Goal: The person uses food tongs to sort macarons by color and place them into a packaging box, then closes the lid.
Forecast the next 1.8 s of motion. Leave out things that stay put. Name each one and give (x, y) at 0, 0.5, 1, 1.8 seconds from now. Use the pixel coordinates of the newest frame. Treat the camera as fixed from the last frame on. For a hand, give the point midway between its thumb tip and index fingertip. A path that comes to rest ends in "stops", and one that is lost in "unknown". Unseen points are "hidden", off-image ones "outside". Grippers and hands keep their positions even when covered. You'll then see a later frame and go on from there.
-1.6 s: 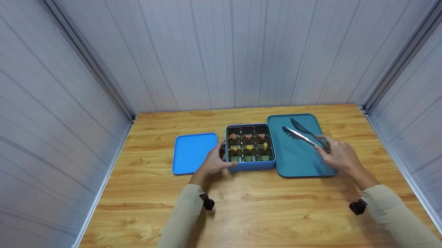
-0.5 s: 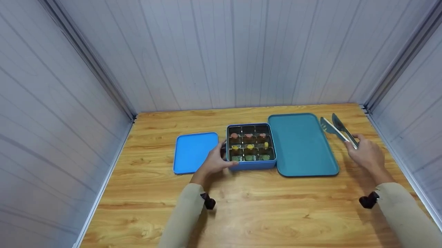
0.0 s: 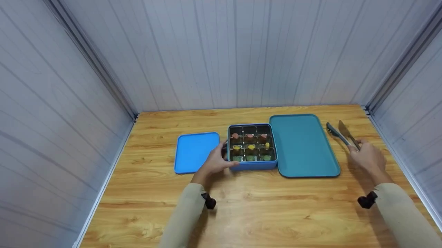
right hand: (350, 142) (351, 143) (350, 151) (347, 134)

